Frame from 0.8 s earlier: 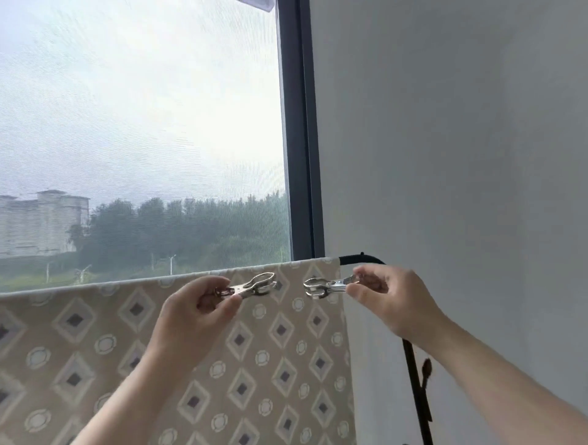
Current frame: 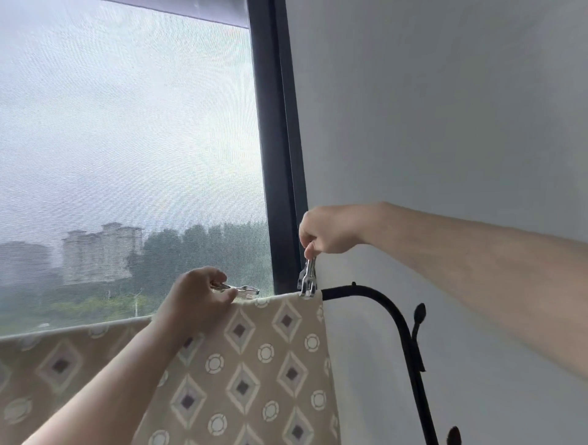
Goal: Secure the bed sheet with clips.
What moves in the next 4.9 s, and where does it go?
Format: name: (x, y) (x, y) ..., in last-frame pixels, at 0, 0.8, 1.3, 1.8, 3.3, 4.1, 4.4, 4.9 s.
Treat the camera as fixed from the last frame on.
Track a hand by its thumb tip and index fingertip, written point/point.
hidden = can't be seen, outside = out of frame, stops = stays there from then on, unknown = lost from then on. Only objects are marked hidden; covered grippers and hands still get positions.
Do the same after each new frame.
silver metal clip: (308, 276) (301, 290) (301, 290) hidden hidden hidden hidden hidden
silver metal clip: (238, 290) (225, 289) (30, 323) outside outside outside outside outside
left hand: (234, 290)/(225, 277) (226, 292)/(214, 277) (15, 331)/outside unknown
right hand: (305, 255)/(315, 256) (267, 274)/(259, 250) (125, 346)/(116, 325) outside outside outside outside outside

